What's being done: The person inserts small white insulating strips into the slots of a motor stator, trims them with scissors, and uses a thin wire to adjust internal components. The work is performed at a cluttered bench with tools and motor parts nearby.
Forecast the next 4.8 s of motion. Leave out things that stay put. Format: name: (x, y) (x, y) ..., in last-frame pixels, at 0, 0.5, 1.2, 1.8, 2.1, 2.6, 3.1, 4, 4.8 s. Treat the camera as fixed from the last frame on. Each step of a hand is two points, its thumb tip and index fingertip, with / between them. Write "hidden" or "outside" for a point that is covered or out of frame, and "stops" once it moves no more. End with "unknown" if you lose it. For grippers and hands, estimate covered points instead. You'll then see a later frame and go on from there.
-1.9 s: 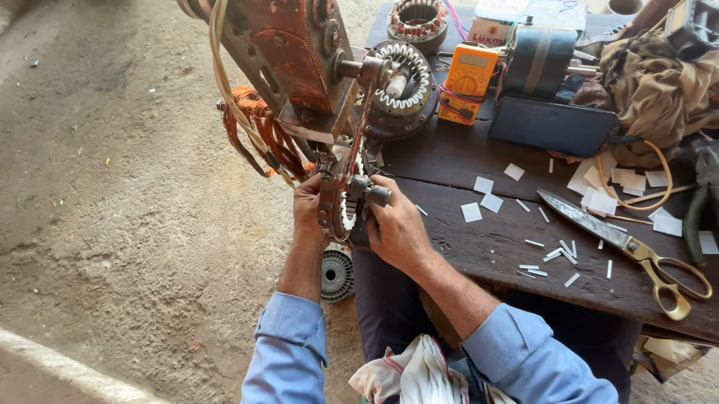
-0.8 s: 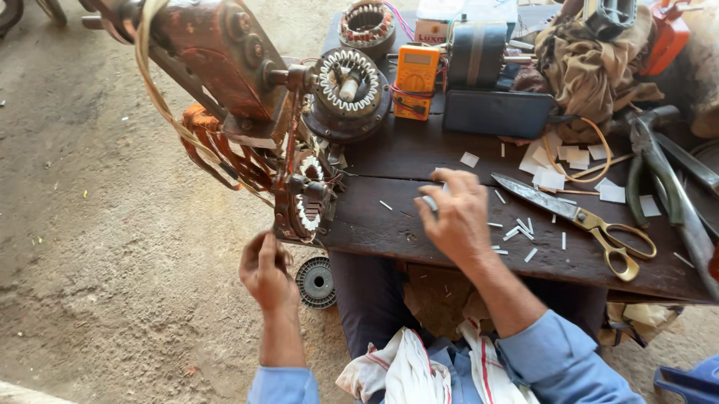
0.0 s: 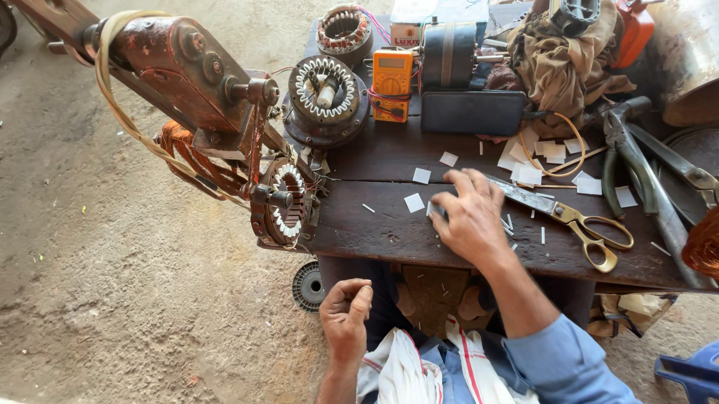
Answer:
white insulating paper square: (431, 209) (441, 250) (421, 299) (417, 314) (418, 314) (422, 303) (429, 306) (402, 309) (412, 319)
left hand: (371, 273)/(373, 268) (409, 269)/(411, 264) (413, 296)/(413, 296) (409, 314)/(414, 309) (407, 307)/(412, 302) (413, 294)/(408, 282) (430, 292)/(426, 290) (398, 300)/(405, 306) (411, 314)/(412, 312)
right hand: (420, 206)/(425, 193) (436, 252)/(431, 240) (416, 305)/(412, 296) (413, 306)/(401, 300) (410, 296)/(401, 288) (419, 291)/(415, 279) (433, 294)/(434, 288) (415, 301)/(408, 290) (417, 312)/(410, 303)

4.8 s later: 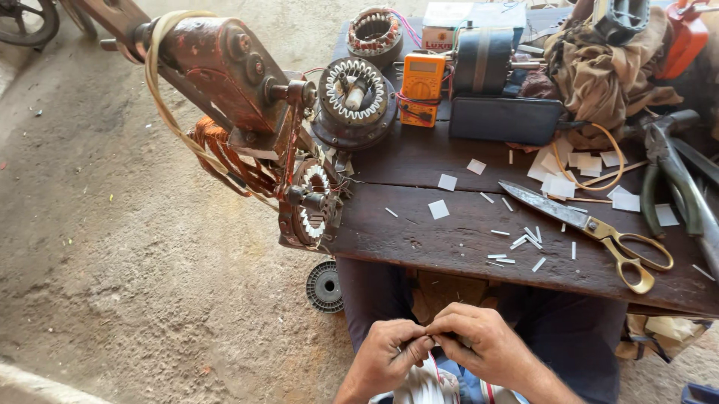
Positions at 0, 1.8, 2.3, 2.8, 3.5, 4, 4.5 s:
white insulating paper square: (430, 338) hidden hidden hidden (118, 66) hidden hidden

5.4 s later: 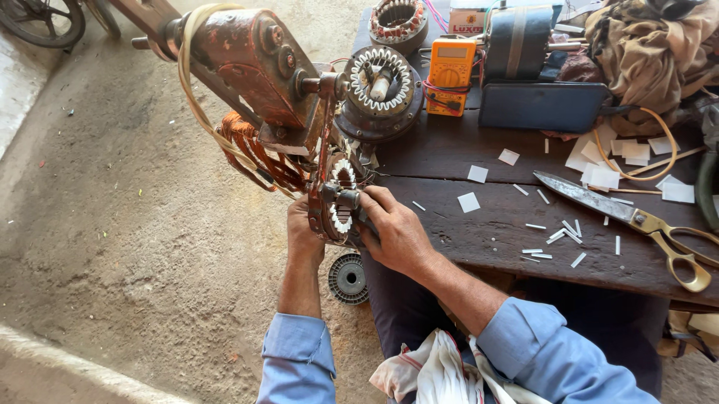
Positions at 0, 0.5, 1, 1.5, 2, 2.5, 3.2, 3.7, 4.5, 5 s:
white insulating paper square: (477, 174) (477, 174) (495, 180) (479, 284) (509, 312) (520, 336) (524, 339) (521, 335) (501, 309) (522, 340)
left hand: (329, 184)/(337, 185) (319, 245)/(321, 243) (404, 284)/(406, 279) (475, 292)/(493, 284) (541, 314)/(537, 295) (540, 318)/(546, 311) (556, 331)/(551, 322) (560, 335)/(554, 333) (535, 309)/(534, 312) (563, 345)/(551, 336)
right hand: (355, 224)/(350, 184) (477, 224)/(489, 205) (508, 187)/(525, 170) (528, 290)/(525, 283) (561, 314)/(546, 296) (556, 316)/(543, 308) (562, 329)/(557, 320) (566, 336)/(559, 329) (571, 312)/(558, 300) (567, 341)/(563, 329)

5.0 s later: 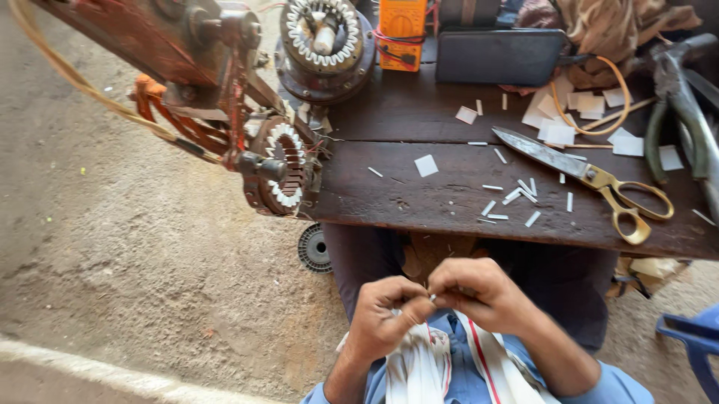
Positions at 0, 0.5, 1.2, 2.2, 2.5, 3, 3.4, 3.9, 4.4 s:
white insulating paper square: (433, 299) (426, 287) (417, 272) (337, 271) (309, 209) hidden hidden hidden hidden
left hand: (430, 307)/(426, 299) (429, 298)/(422, 303) (415, 282)/(413, 268) (336, 269)/(330, 268) (268, 242)/(265, 237) (225, 177)/(227, 169) (236, 164)/(242, 156) (243, 163)/(254, 155) (253, 156)/(259, 153)
right hand: (437, 303)/(433, 292) (439, 296)/(436, 288) (425, 274)/(417, 266) (347, 282)/(334, 267) (308, 215)/(308, 205) (254, 167)/(261, 168) (255, 178)/(259, 155) (270, 187)/(259, 161) (278, 197)/(266, 160)

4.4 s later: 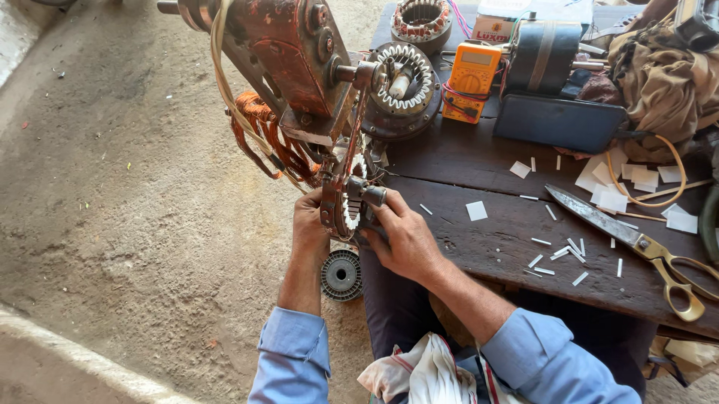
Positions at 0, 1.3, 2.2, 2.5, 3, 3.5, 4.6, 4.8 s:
left hand: (348, 184)/(353, 182) (348, 180)/(351, 175) (349, 194)/(355, 191) (346, 189)/(353, 180) (343, 188)/(353, 182) (320, 184)/(349, 178) (477, 268)/(494, 260) (481, 265)/(497, 263)
right hand: (364, 225)/(362, 189) (367, 206)/(356, 183) (364, 215)/(361, 186) (366, 215)/(361, 187) (366, 195)/(363, 182) (354, 187)/(356, 180) (493, 296)/(504, 279) (516, 289)/(523, 274)

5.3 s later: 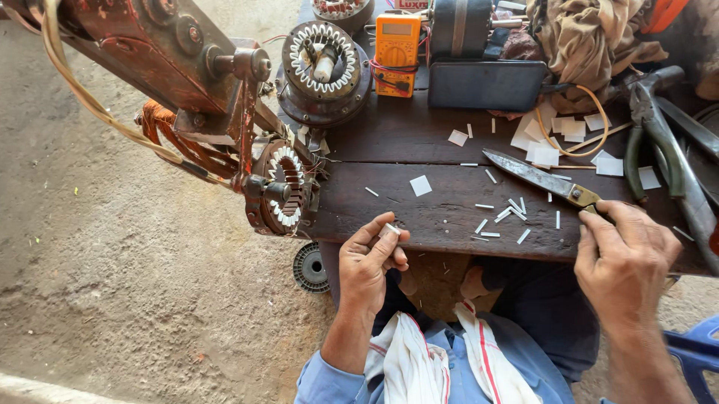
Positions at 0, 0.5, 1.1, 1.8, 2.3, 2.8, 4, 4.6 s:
white insulating paper square: (390, 232) (389, 234) (390, 224) (410, 234) (408, 227) (408, 230) hidden hidden
large brass-handled scissors: (574, 192) (571, 208) (532, 304) (454, 313) (455, 314) stops
left hand: (391, 234)/(393, 217) (384, 230)/(390, 222) (381, 220)/(391, 209) (405, 233)/(404, 205) (407, 232)/(411, 208) (408, 238)/(414, 218) (408, 237)/(415, 216) (411, 237)/(428, 221)
right hand: (581, 226)/(586, 221) (590, 258)/(602, 240) (533, 344)/(520, 339) (487, 356)/(466, 359) (482, 351)/(471, 357) (484, 355)/(480, 363) (476, 354)/(477, 357) (482, 343)/(472, 354)

